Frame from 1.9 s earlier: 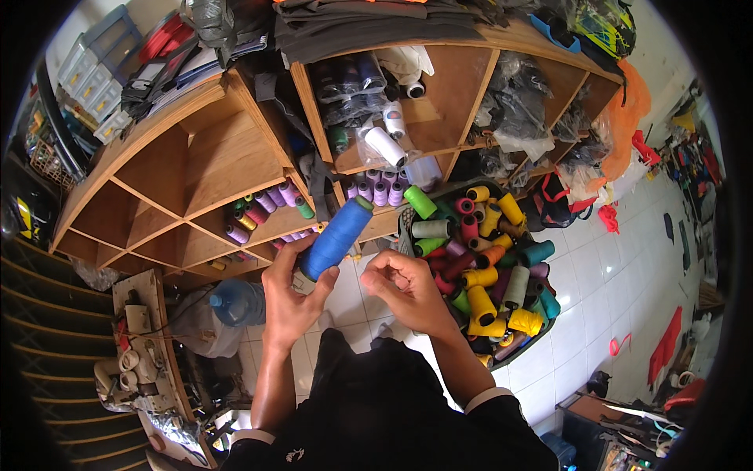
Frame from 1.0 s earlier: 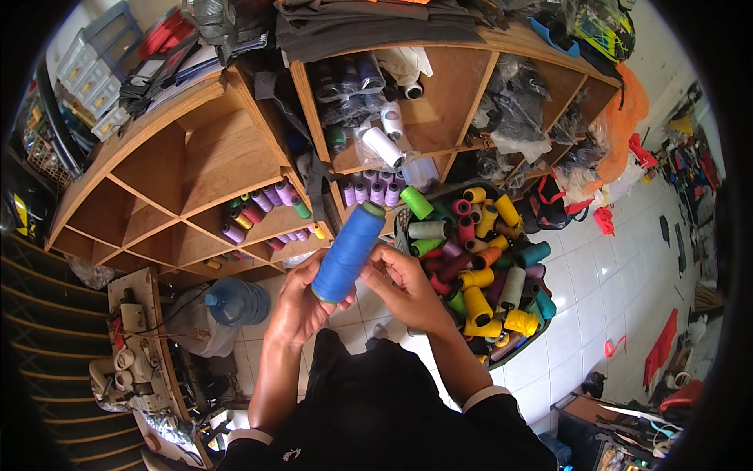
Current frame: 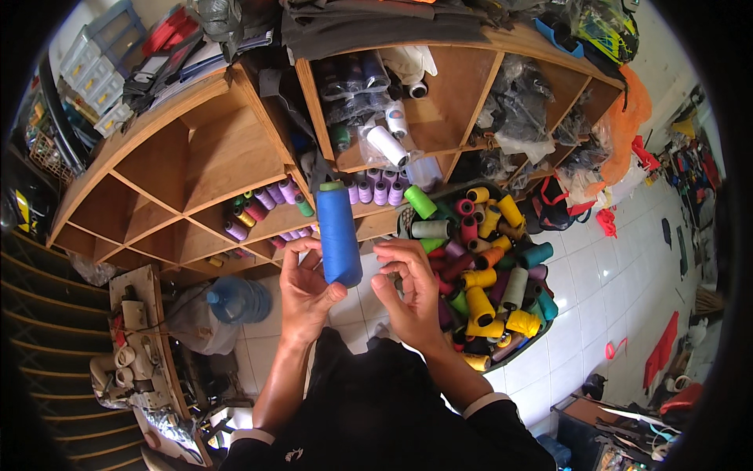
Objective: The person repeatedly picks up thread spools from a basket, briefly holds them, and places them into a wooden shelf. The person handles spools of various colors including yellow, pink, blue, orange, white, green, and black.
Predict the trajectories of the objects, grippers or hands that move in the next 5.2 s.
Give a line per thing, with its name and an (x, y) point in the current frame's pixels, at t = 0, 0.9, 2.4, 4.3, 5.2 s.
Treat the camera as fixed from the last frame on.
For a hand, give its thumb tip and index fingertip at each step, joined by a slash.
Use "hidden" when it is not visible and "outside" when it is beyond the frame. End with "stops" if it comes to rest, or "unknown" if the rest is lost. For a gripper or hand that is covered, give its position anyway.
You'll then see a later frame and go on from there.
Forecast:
blue thread spool: (338, 235) (342, 239) (358, 243) (304, 253) (255, 234)
left hand: (345, 290)/(318, 245) (342, 292)/(320, 261) (369, 303)/(327, 270) (330, 288)/(320, 261) (273, 252)/(267, 246)
right hand: (371, 282)/(379, 244) (370, 280)/(375, 279) (375, 284)/(380, 263) (334, 281)/(336, 254) (273, 252)/(274, 238)

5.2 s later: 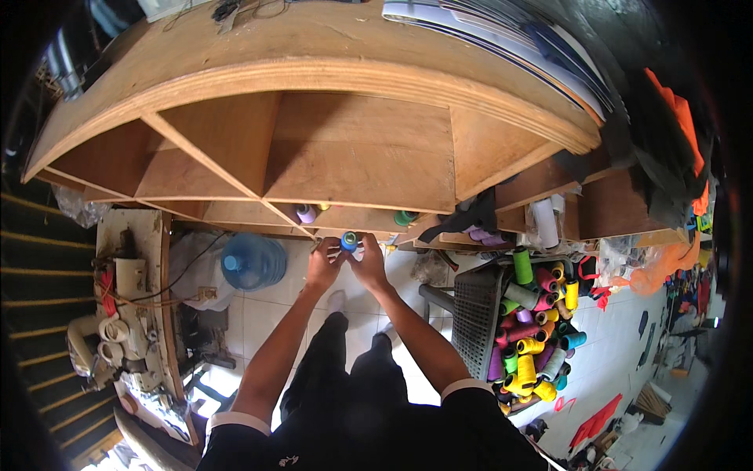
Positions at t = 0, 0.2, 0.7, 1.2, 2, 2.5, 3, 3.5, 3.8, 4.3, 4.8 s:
blue thread spool: (349, 243) (345, 225) (321, 221) stops
left hand: (347, 254)/(340, 243) (342, 239)/(338, 226) (321, 232)/(320, 225) (318, 244)/(316, 231) (298, 312)/(292, 311) (303, 349)/(294, 337) (335, 339)/(330, 334) (343, 348)/(339, 347) (348, 346)/(343, 344) (354, 347)/(349, 344) (337, 359)/(332, 359)
right hand: (346, 254)/(354, 237) (344, 236)/(351, 222) (324, 229)/(329, 213) (332, 248)/(330, 231) (371, 293)/(375, 291) (473, 344)/(480, 343) (524, 322)/(537, 321) (527, 337)/(544, 326) (527, 329)/(536, 319) (523, 336)/(536, 326) (531, 318)/(545, 318)

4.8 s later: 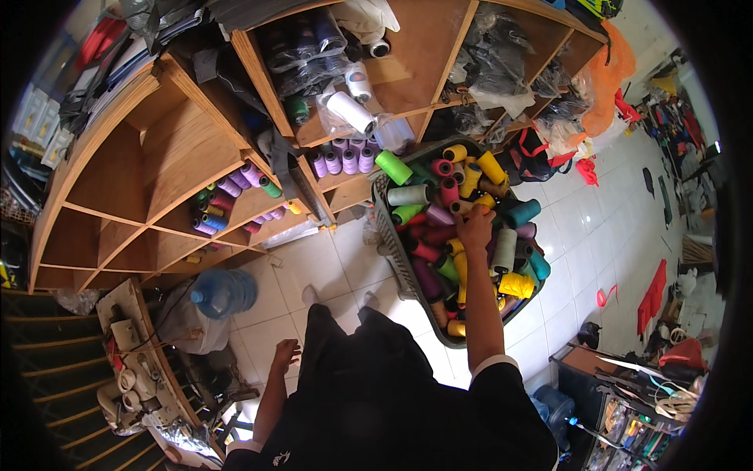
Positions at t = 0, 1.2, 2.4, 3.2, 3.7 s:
orange thread spool: (473, 213) (355, 255) (325, 263) (314, 269) (305, 270)
left hand: (296, 340)/(297, 342) (365, 280)/(352, 245) (304, 271)/(332, 229) (274, 255)/(325, 243) (267, 250)/(316, 246)
right hand: (457, 216)/(476, 209) (377, 259)/(386, 242) (353, 288)/(352, 261) (358, 284)/(366, 281) (364, 285)/(370, 280)

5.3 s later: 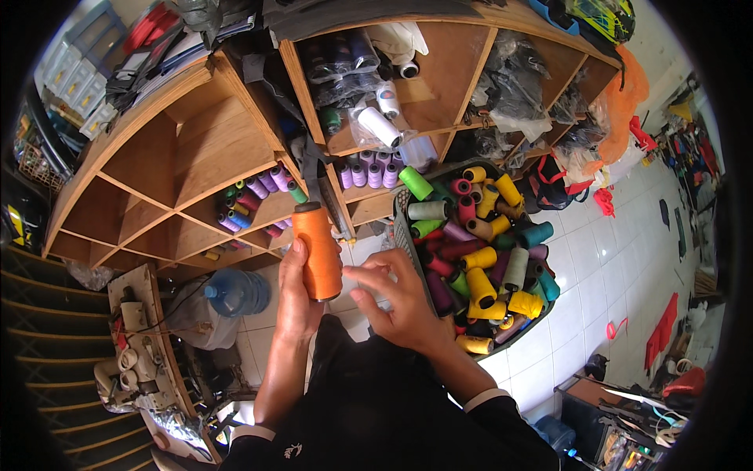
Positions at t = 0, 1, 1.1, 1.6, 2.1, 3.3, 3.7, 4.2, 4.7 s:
orange thread spool: (316, 251) (281, 255) (272, 249) (259, 219) (264, 210) (258, 213) (255, 215) (248, 212) (248, 212)
left hand: (291, 239)/(327, 236) (304, 278)/(289, 256) (296, 271)/(283, 252) (275, 233)/(267, 227) (280, 213)/(274, 210) (269, 233)/(269, 225) (262, 239)/(263, 231) (260, 239)/(259, 231) (265, 252)/(263, 250)
right hand: (355, 292)/(348, 273) (304, 282)/(305, 254) (294, 272)/(295, 248) (274, 235)/(275, 219) (282, 216)/(285, 203) (272, 216)/(276, 201) (270, 225)/(273, 209) (274, 232)/(273, 219) (282, 243)/(279, 233)

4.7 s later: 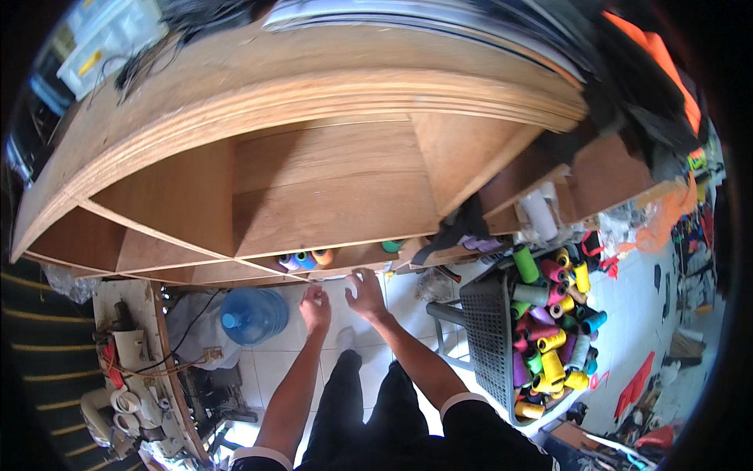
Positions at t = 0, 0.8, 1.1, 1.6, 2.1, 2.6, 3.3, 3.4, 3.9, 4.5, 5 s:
maroon thread spool: (544, 332) (544, 332) (544, 332) (555, 322) (554, 364) (543, 352) (550, 371) (546, 369) (548, 365) (534, 364) (535, 370)
left hand: (322, 296)/(319, 291) (324, 372)/(319, 370) (348, 373)/(343, 371) (355, 381)/(351, 381) (541, 383)/(543, 366) (543, 380)/(542, 359) (564, 402)/(559, 372) (561, 403)/(558, 374) (551, 400)/(554, 378) (538, 398)/(537, 377) (543, 405)/(545, 368)
right hand: (349, 291)/(349, 279) (531, 346)/(541, 337) (536, 327)/(550, 320) (565, 319)/(568, 316) (573, 356)/(579, 333) (550, 383)/(552, 376) (557, 388)/(551, 387) (551, 388)/(545, 387) (578, 382)/(588, 367) (585, 360)/(589, 357) (571, 357)/(582, 341)

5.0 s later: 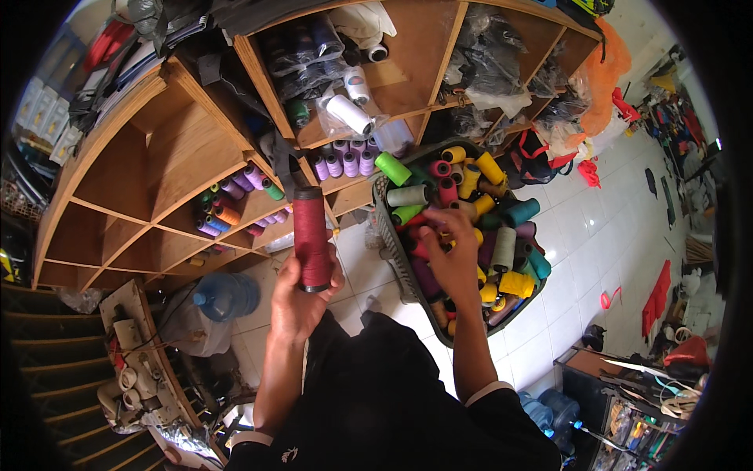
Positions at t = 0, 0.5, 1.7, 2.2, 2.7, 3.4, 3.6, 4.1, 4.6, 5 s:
maroon thread spool: (311, 239) (303, 247) (296, 254) (268, 249) (266, 244) (283, 215) (287, 214) hidden hidden hidden
left hand: (288, 262)/(323, 235) (280, 260)/(317, 236) (262, 251)/(298, 237) (238, 250)/(259, 234) (257, 248)/(245, 235) (274, 220)/(271, 210) (272, 211)/(273, 205) (274, 203)/(276, 202) (270, 206)/(271, 201) (271, 208)/(265, 206)
right hand: (421, 236)/(426, 214) (327, 286)/(331, 272) (315, 281)/(320, 278) (279, 281)/(275, 255) (258, 252)/(257, 232) (272, 218)/(276, 208) (270, 213)/(276, 203) (267, 224)/(272, 204) (266, 224)/(269, 206) (283, 237)/(284, 219)

